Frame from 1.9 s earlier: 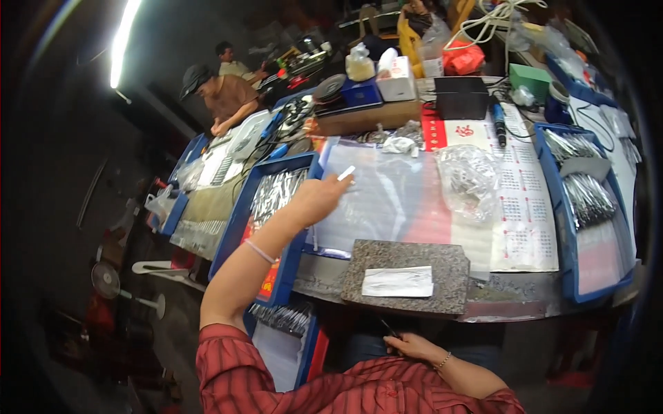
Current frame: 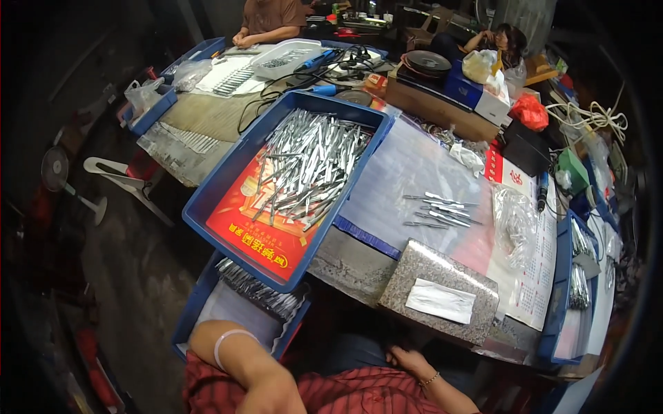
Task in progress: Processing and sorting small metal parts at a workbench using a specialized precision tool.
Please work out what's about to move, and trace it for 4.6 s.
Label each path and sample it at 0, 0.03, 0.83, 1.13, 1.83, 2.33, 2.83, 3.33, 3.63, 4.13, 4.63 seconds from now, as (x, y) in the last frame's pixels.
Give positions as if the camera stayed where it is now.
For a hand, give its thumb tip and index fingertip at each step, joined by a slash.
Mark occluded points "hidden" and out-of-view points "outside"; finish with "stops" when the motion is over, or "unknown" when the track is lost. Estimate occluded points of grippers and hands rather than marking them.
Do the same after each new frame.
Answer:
bunch of slim silver metal parts: hidden hidden hidden hidden (306, 191) (303, 183) (294, 177) (289, 163) (341, 149) (434, 205) (442, 211)
left hand: outside outside (318, 220)/(293, 169) (315, 212)/(298, 168) (288, 186)/(295, 169) (285, 182)/(289, 171) (273, 175)/(272, 171) (261, 162)/(262, 157) (304, 148)/(311, 140) (414, 192)/(419, 187) (407, 202)/(421, 197)

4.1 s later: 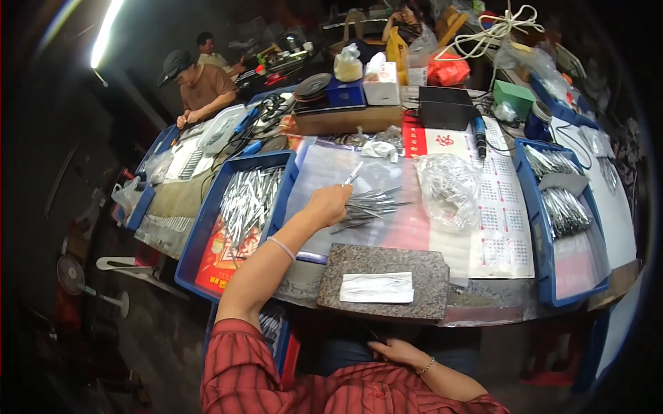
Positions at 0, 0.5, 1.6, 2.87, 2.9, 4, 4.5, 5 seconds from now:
thin dark hand tool: (376, 337) (366, 336) (376, 352) (420, 305) (424, 302) (463, 192) (431, 196) (479, 167)
bunch of slim silver metal parts: (349, 208) (361, 210) stops
slim silver metal part: hidden hidden (358, 177) (372, 319) (372, 320) (373, 326) (359, 331) (363, 329)
left hand: (337, 203)/(341, 197) (336, 214)/(348, 204) (356, 185)/(351, 182) (367, 304)/(380, 298) (369, 305)/(380, 297) (356, 324)/(369, 318) (344, 325)/(356, 321) (354, 325)/(362, 319)
right hand: (369, 345)/(376, 359) (365, 351)/(368, 358) (379, 365)/(384, 365) (394, 325)/(392, 320) (397, 322)/(395, 317) (457, 220)/(460, 217) (453, 207)/(451, 201) (460, 182)/(464, 183)

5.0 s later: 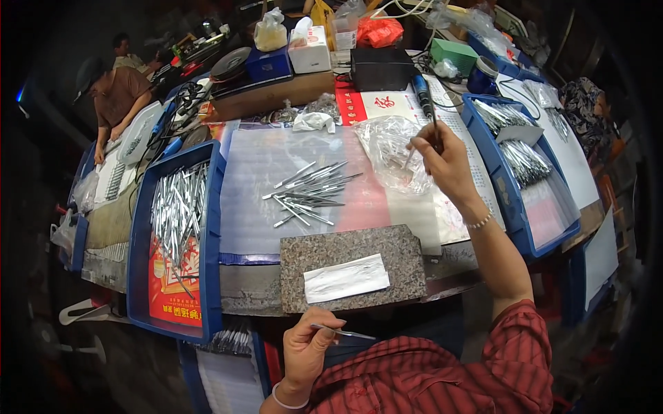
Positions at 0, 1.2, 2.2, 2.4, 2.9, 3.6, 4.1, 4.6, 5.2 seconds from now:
thin dark hand tool: (434, 127) (413, 302) (384, 343) (375, 337) (378, 370) (382, 368) (451, 284) (438, 278) (439, 275)
slim silver metal part: (344, 332) (367, 317) (355, 326) (351, 324) (359, 335) (358, 330) (349, 289) (353, 291) (355, 288)
left hand: (333, 331)/(339, 321) (369, 320)/(370, 317) (328, 311)/(344, 304) (328, 311)/(343, 304) (344, 332)/(351, 328) (344, 333)/(352, 327) (334, 301)/(336, 287) stops
right hand: (414, 146)/(418, 146) (384, 328)/(379, 308) (378, 341)/(365, 325) (371, 345)/(359, 326) (385, 346)/(374, 337) (383, 335)/(374, 330) (443, 287)/(411, 278) (420, 282)/(396, 277) (422, 276)/(398, 274)

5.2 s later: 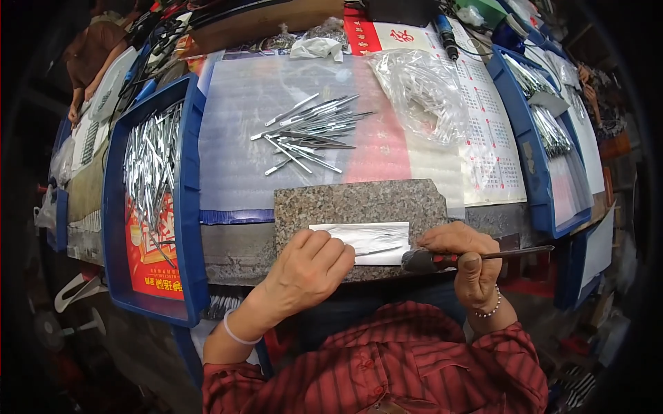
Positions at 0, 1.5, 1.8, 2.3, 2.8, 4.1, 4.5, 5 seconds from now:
thin dark hand tool: (483, 256) (414, 262) (370, 288) (382, 246) (447, 252) (476, 262) (445, 275) (433, 281)
slim silver metal part: (369, 253) (344, 254) (334, 249) (337, 247) (343, 252) (372, 278) (378, 322) (364, 325)
left hand: (340, 264)/(344, 254) (325, 263)/(326, 254) (324, 265)/(323, 257) (327, 261)/(326, 254) (326, 258)/(323, 253) (332, 294)/(333, 292) (345, 342)/(342, 343) (338, 343)/(336, 339)
right hand: (467, 257)/(430, 245) (364, 262)/(369, 252) (334, 282)/(347, 267) (340, 259)/(351, 253) (413, 249)/(385, 238) (468, 249)/(448, 243) (406, 305)/(401, 294) (393, 307)/(389, 300)

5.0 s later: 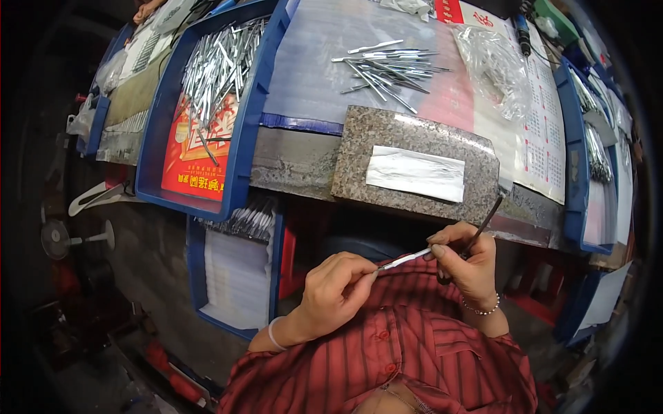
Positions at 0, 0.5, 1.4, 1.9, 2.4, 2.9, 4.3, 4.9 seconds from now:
thin dark hand tool: (478, 232) (460, 263) (464, 201) (442, 207) (428, 216) (498, 213) (459, 233) (467, 205)
slim silver metal part: (402, 260) (397, 272) (402, 187) (394, 187) (383, 188) (405, 185) hidden hidden
folded white tissue: (415, 173) (415, 173) (415, 173) (398, 155) (401, 168) (405, 172) (419, 178) (421, 175)
left hand: (369, 274)/(371, 267) (377, 279)/(385, 273) (369, 196)/(375, 177) (380, 204)/(384, 186) (375, 203)/(375, 197) (375, 197)/(379, 188) (213, 226)/(211, 222) (392, 229)/(391, 187)
right hand: (435, 249)/(432, 241) (420, 268)/(419, 263) (440, 198)/(432, 190) (413, 203)/(411, 183) (385, 202)/(389, 186) (482, 206)/(456, 202) (431, 232)/(423, 226) (451, 208)/(452, 191)

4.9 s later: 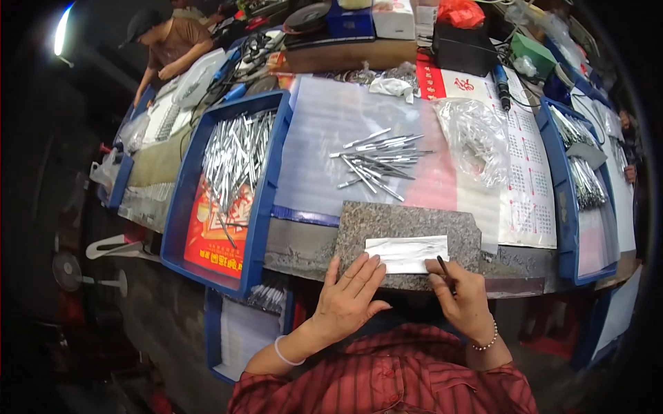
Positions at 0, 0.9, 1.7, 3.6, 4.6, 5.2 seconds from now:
thin dark hand tool: (448, 275) (468, 311) (497, 217) (420, 352) (462, 293) (461, 279)
slim silver metal part: hidden hidden (381, 322) (392, 312) (410, 277) (404, 270)
left hand: (385, 302)/(381, 267) (361, 153)/(357, 151) (374, 319)/(375, 312) (377, 303)/(392, 300) (388, 281)/(389, 273) (380, 278)/(387, 265)
right hand: (434, 280)/(433, 265) (452, 310)/(453, 297) (470, 236)/(470, 232) (411, 337)/(403, 321) (443, 285)/(439, 269) (424, 275)/(428, 260)

